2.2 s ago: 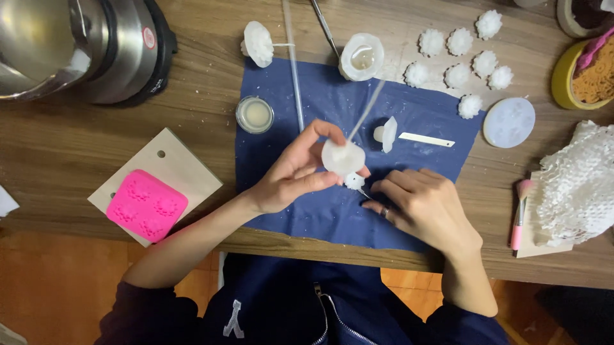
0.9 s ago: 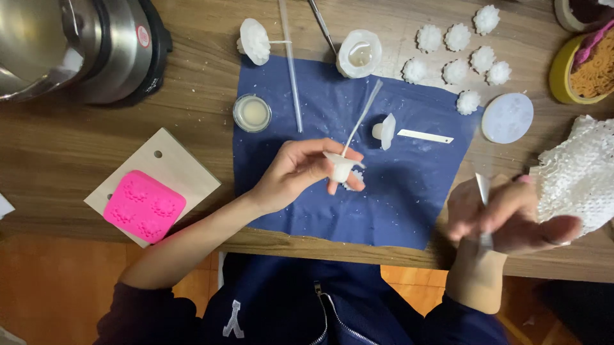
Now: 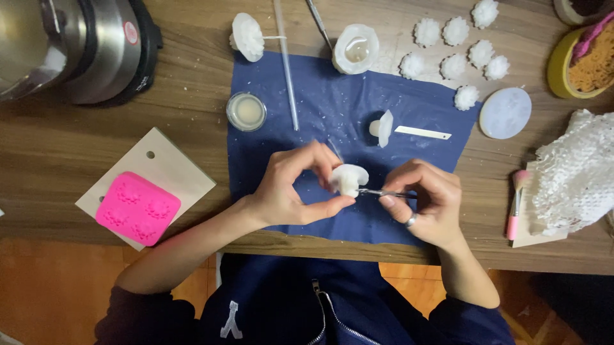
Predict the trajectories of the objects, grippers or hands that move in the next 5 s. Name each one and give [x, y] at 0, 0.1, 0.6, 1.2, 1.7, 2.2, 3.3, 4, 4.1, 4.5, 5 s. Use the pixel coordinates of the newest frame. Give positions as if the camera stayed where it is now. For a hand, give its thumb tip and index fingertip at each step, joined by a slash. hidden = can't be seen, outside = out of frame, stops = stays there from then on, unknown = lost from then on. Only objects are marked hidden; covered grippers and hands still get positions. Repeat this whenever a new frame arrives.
white wax flower candle with long wick: [348, 179] [348, 175] [336, 174] [334, 184] [335, 191] [336, 194] [333, 196] [339, 182] [340, 183] [343, 180] [345, 175]
thin metal sculpting spatula: [401, 195] [397, 197] [395, 196] [381, 200] [381, 200] [383, 198] [383, 199] [400, 192] [408, 190] [420, 192] [425, 191]
left hand: [351, 202]/[326, 183] [345, 200]/[334, 148] [345, 190]/[347, 164] [358, 210]/[357, 174] [361, 211]/[360, 177] [361, 209]/[358, 185] [361, 205]/[357, 181] [358, 194]/[363, 169] [357, 197]/[363, 162] [356, 195]/[322, 129] [345, 178]/[357, 138]
right hand: [375, 198]/[385, 188] [373, 197]/[378, 192] [367, 192]/[359, 191] [358, 203]/[351, 195] [361, 205]/[351, 199] [362, 205]/[355, 200] [364, 203]/[355, 194] [369, 196]/[366, 183] [372, 194]/[374, 186] [375, 198]/[393, 195] [375, 200]/[402, 198]

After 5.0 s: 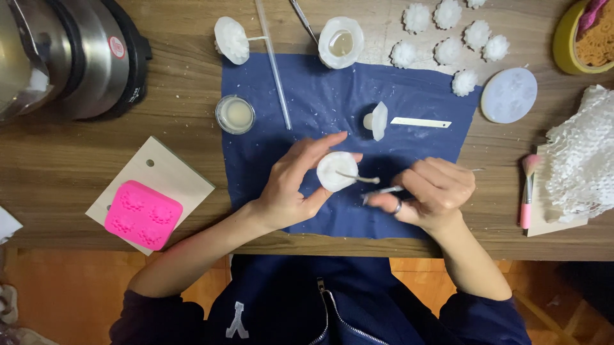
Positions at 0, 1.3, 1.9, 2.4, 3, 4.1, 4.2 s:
white wax flower candle with long wick: [337, 172] [322, 175] [335, 177] [337, 192] [340, 191] [335, 170] [335, 174]
thin metal sculpting spatula: [422, 183] [401, 196] [407, 178] [408, 185] [421, 194] [439, 180] [407, 188]
left hand: [338, 174]/[345, 133] [351, 187]/[334, 147] [354, 205]/[351, 144] [340, 211]/[361, 180] [343, 215]/[349, 200] [340, 177]/[324, 175] [341, 186]/[325, 167]
right hand: [369, 195]/[400, 191] [365, 188]/[358, 182] [372, 182]/[370, 177] [377, 188]/[376, 188] [387, 194]/[379, 184] [408, 175]/[395, 173] [379, 187]/[372, 180]

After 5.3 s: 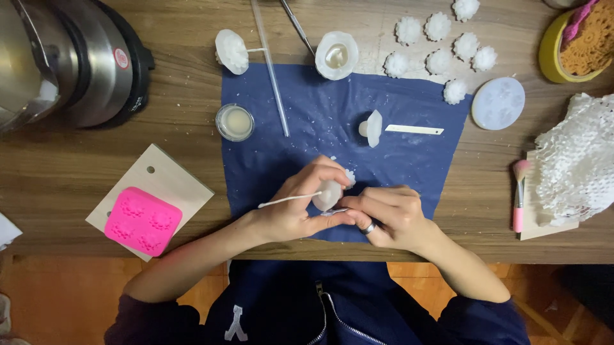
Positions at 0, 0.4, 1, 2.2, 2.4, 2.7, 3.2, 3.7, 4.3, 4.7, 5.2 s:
white wax flower candle with long wick: [327, 195] [324, 188] [316, 182] [321, 208] [322, 211] [321, 211] [323, 211] stops
thin metal sculpting spatula: [372, 205] [374, 202] [392, 194] [389, 82] [389, 79] [390, 72] [396, 74] [393, 62] [394, 60] [398, 65] [398, 52]
left hand: [354, 218]/[350, 181] [353, 211]/[345, 169] [344, 206]/[331, 169] [340, 232]/[335, 204] [340, 233]/[336, 205] [340, 234]/[336, 205] [342, 234]/[338, 206] stops
right hand: [348, 210]/[341, 208] [350, 205]/[344, 200] [360, 199]/[360, 191] [355, 66]/[338, 63] [352, 64]/[338, 59] [352, 51]/[349, 50] [358, 61]/[343, 56] [356, 52]/[340, 46] [347, 47]/[343, 44] [347, 55]/[358, 48] [345, 47]/[356, 38]

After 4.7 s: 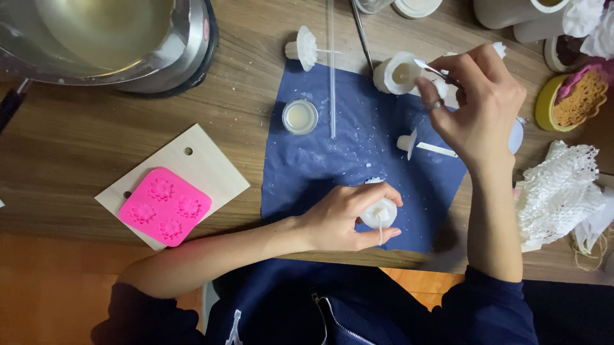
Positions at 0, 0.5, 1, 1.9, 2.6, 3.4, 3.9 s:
white wax flower candle with long wick: [379, 213] [379, 213] [379, 212] [379, 211] [379, 212] [378, 208] [366, 192]
thin metal sculpting spatula: [468, 92] [465, 81] [484, 91] [469, 103] [474, 97] [485, 119] [415, 210]
left hand: [395, 236]/[396, 209] [396, 234]/[395, 209] [397, 235]/[397, 208] [397, 234]/[396, 209] [396, 234]/[398, 208] [399, 235]/[391, 191] [391, 224]/[382, 177]
right hand: [420, 74]/[433, 70] [413, 66]/[429, 61] [443, 70]/[455, 71] [433, 87]/[440, 94] [437, 78]/[443, 88] [452, 94]/[458, 107] [394, 212]/[386, 205]

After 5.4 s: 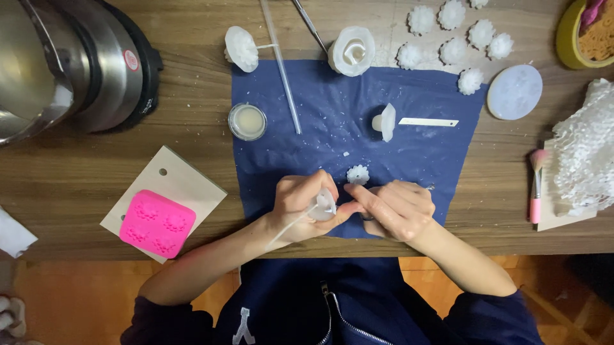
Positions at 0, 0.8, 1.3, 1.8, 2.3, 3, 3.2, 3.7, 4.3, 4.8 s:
white wax flower candle with long wick: [322, 204] [315, 193] [327, 195] [330, 197] [331, 200] [332, 197] [332, 197] [332, 198] [329, 189] [336, 187]
thin metal sculpting spatula: [382, 199] [446, 150] [417, 60] [416, 44] [412, 43] [417, 36] [414, 35] [409, 29] [458, 109] [399, 201]
left hand: [355, 203]/[330, 203] [353, 194]/[334, 189] [354, 204]/[351, 190] [356, 206]/[353, 192] [356, 209]/[353, 194] [358, 205]/[354, 188] [357, 206]/[353, 189] [357, 206]/[353, 190] [357, 204]/[341, 175] [356, 200]/[349, 178]
right hand: [358, 206]/[352, 191] [399, 139]/[436, 159] [363, 53]/[380, 53] [363, 37]/[376, 38] [359, 34]/[374, 35] [349, 39]/[383, 33] [349, 35]/[377, 27] [344, 27]/[370, 21] [430, 85]/[435, 103] [358, 210]/[360, 177]

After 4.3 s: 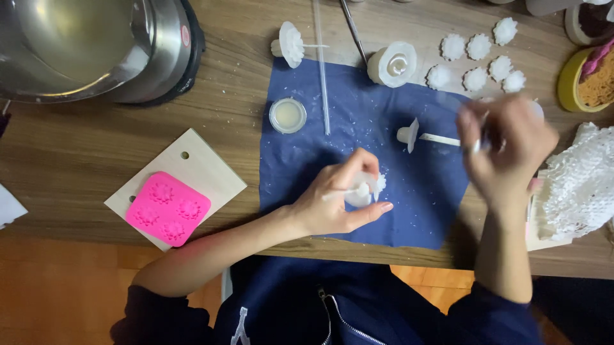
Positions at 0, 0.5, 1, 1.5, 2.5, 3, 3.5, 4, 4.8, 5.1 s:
white wax flower candle with long wick: [361, 191] [370, 189] [375, 200] [364, 171] [356, 200] [350, 204] [355, 203] [350, 209] [343, 193] [348, 185]
thin metal sculpting spatula: [491, 129] [425, 208] [441, 214] [441, 203] [410, 205] [412, 203] [407, 206] [409, 204] [437, 194] [452, 196]
left hand: [388, 207]/[373, 178] [386, 204]/[384, 182] [373, 219]/[392, 194] [366, 195]/[381, 149] [384, 217]/[370, 198] [388, 207]/[370, 202] [390, 218]/[373, 205] [386, 211]/[363, 209] [381, 194]/[380, 176] [379, 197]/[383, 165]
right hand: [468, 105]/[468, 122] [385, 214]/[389, 182] [417, 230]/[402, 226] [405, 210]/[404, 192] [388, 210]/[378, 214] [396, 206]/[387, 199] [390, 211]/[381, 211] [385, 208]/[380, 204] [406, 190]/[402, 181] [426, 204]/[427, 190]

